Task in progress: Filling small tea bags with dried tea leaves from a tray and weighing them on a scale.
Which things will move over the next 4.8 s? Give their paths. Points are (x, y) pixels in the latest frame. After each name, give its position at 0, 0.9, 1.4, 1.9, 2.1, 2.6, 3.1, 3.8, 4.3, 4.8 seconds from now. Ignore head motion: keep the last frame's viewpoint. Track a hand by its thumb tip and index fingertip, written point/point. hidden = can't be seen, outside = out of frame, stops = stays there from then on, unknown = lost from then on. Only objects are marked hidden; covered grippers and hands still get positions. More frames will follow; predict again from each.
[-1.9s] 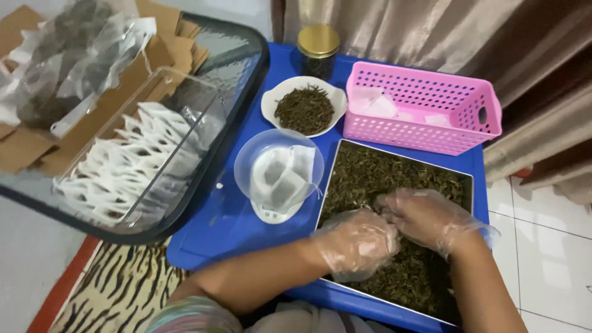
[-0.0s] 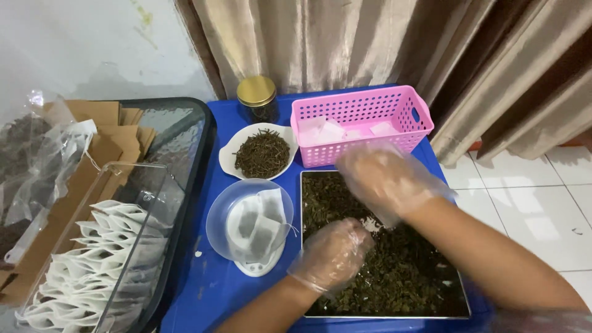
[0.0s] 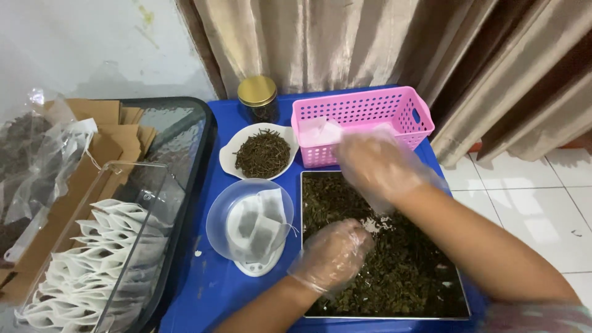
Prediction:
small white drawstring tea bag: (330, 131) (335, 118) (351, 130) (364, 223) (368, 224) (364, 219) (366, 216) (363, 214) stops
left hand: (364, 248)/(370, 243) (360, 248)/(368, 249) (367, 236)/(369, 207) (359, 225)/(364, 225) (359, 227)/(359, 230) (365, 222)/(370, 227) (361, 220)/(361, 227) (363, 217)/(361, 226) (356, 212)/(359, 232) (348, 208)/(356, 216)
right hand: (350, 160)/(344, 159) (340, 122)/(337, 128) (358, 137)/(340, 123) (365, 245)/(347, 223) (365, 237)/(343, 216) (361, 230)/(343, 217) (369, 229)/(361, 219) (369, 211)/(369, 211) (370, 210)/(369, 209) (378, 200)/(375, 203)

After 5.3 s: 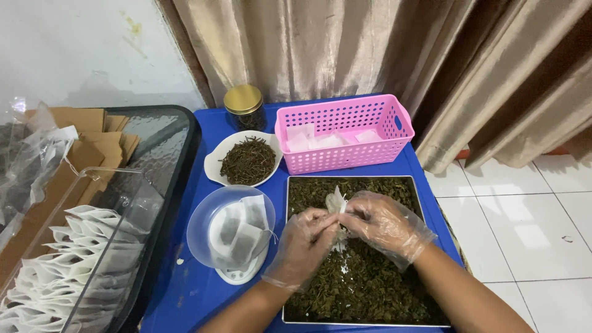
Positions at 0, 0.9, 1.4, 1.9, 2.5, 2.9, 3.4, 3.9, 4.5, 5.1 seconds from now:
small white drawstring tea bag: (338, 207) (336, 213) (336, 221) (336, 219) (336, 226) (336, 228) (335, 231) (333, 243) (331, 246) (335, 243)
left hand: (337, 226)/(343, 216) (337, 226)/(337, 227) (338, 230)/(339, 235) (340, 230)/(338, 233) (334, 234)/(334, 241) (337, 232)/(334, 242) (332, 227)/(329, 246) (329, 224)/(329, 242) (325, 225)/(332, 235) (326, 224)/(329, 230)
right hand: (341, 218)/(352, 226) (337, 226)/(339, 227) (340, 230)/(343, 237) (343, 226)/(344, 231) (341, 232)/(343, 239) (339, 234)/(345, 239) (344, 228)/(342, 228) (337, 244)/(332, 232) (332, 244)/(333, 240) (335, 237)/(343, 239)

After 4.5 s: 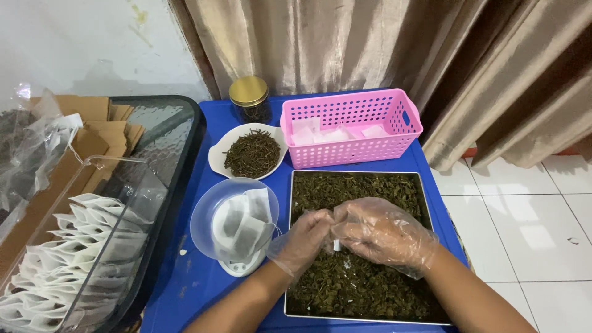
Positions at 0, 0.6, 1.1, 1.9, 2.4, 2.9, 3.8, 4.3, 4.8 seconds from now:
small white drawstring tea bag: (336, 241) (341, 238) (348, 240) (333, 227) (352, 235) (363, 247) (368, 242) (358, 221) (350, 219)
left hand: (330, 220)/(336, 230) (331, 219)/(334, 225) (309, 198)/(341, 207) (327, 206)/(354, 200) (334, 214)/(337, 208) (335, 215)/(335, 221) (346, 220)/(339, 220) (333, 213)/(339, 212) (322, 201)/(343, 204)
right hand: (338, 239)/(339, 235) (341, 233)/(350, 234) (347, 220)/(348, 223) (354, 214)/(341, 208) (353, 215)/(347, 219) (345, 222)/(339, 216) (351, 208)/(352, 222) (355, 198)/(350, 203) (350, 217)/(336, 201)

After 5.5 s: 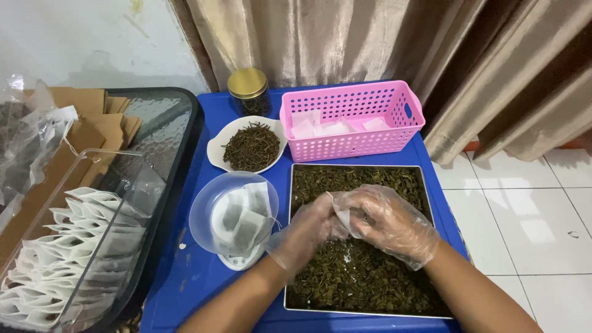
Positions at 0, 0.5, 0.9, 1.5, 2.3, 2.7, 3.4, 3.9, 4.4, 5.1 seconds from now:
small white drawstring tea bag: (343, 216) (335, 217) (330, 218) (333, 218) (336, 222) (339, 230) (336, 227) (335, 226) (319, 209) (321, 209)
left hand: (338, 203)/(347, 203) (345, 232)/(353, 218) (350, 227)/(353, 222) (347, 230)/(349, 227) (343, 233)/(344, 233) (349, 245)/(351, 231) (355, 244)/(353, 222) (354, 233)/(340, 235) (340, 214)/(336, 212) (340, 219)/(338, 214)
right hand: (350, 215)/(337, 208) (349, 213)/(338, 209) (342, 220)/(341, 221) (343, 221)/(340, 214) (336, 225)/(339, 219) (337, 231)/(343, 229) (343, 232)/(343, 236) (344, 228)/(341, 224) (365, 254)/(347, 218) (355, 250)/(342, 242)

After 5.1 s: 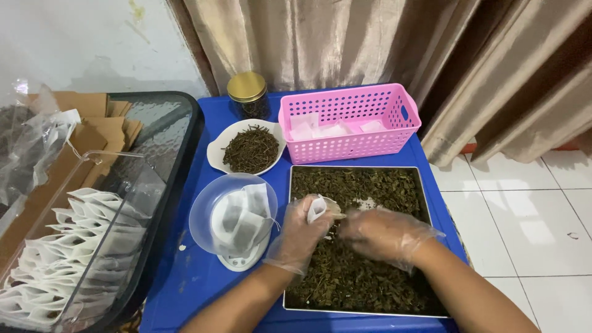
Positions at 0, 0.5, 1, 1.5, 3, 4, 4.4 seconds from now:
small white drawstring tea bag: (318, 209) (329, 223) (329, 221) (330, 221) (339, 223) (340, 218) (329, 208)
left hand: (337, 218)/(335, 214) (347, 224)/(340, 219) (347, 225)/(342, 215) (346, 226)/(342, 212) (348, 234)/(342, 231) (348, 226)/(348, 222) (340, 214)/(339, 208)
right hand: (352, 249)/(339, 241) (359, 215)/(350, 198) (349, 211)/(337, 192) (349, 215)/(330, 199) (351, 211)/(344, 205) (362, 197)/(349, 192) (353, 198)/(345, 195)

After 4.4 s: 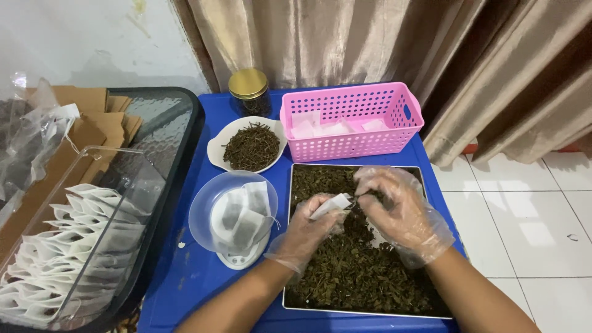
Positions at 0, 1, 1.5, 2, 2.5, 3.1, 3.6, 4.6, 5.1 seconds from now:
small white drawstring tea bag: (331, 206) (334, 226) (335, 226) (324, 210) (318, 205) (320, 207) (329, 214) (331, 218) (327, 219)
pinch of dried tea leaves: hidden hidden hidden hidden hidden hidden (362, 203) (340, 215) (326, 227)
left hand: (342, 213)/(341, 207) (352, 227)/(348, 207) (344, 226)/(341, 218) (337, 221)/(339, 211) (339, 207)/(332, 202) (340, 212)/(331, 206) (341, 222)/(339, 209) (344, 234)/(345, 209) (345, 229)/(343, 211)
right hand: (357, 197)/(349, 193) (343, 218)/(339, 202) (350, 215)/(334, 208) (353, 206)/(339, 203) (359, 292)/(322, 262) (366, 263)/(346, 257) (356, 209)/(353, 206) (354, 214)/(348, 205) (336, 225)/(343, 218)

